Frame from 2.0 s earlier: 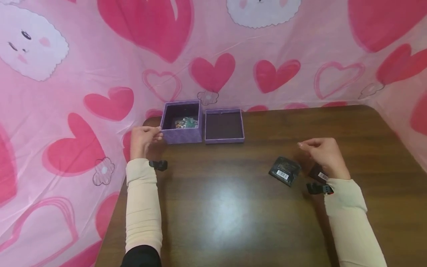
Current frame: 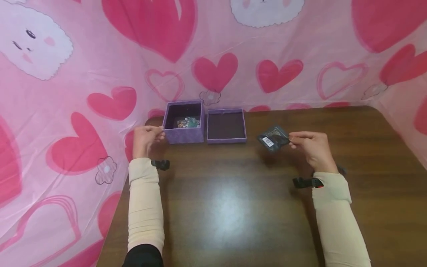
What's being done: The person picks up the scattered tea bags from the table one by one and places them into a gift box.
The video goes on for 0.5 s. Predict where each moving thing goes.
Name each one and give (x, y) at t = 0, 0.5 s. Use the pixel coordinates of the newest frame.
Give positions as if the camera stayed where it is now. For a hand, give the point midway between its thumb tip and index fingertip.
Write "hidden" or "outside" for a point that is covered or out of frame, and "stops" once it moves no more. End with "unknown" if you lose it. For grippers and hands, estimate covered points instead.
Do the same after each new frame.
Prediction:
black tea bag with barcode: (274, 139) (244, 120)
right hand: (291, 135) (260, 118)

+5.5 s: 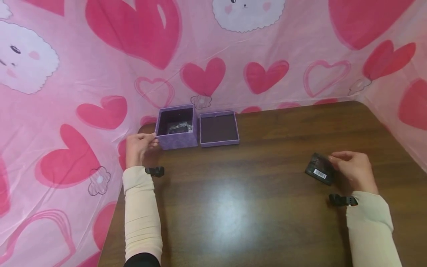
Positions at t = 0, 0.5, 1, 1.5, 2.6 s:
dark brown tea bag with barcode: (322, 169) (322, 169) (322, 166) (325, 153) (262, 123)
right hand: (332, 157) (339, 165) (342, 166) (345, 153) (280, 120)

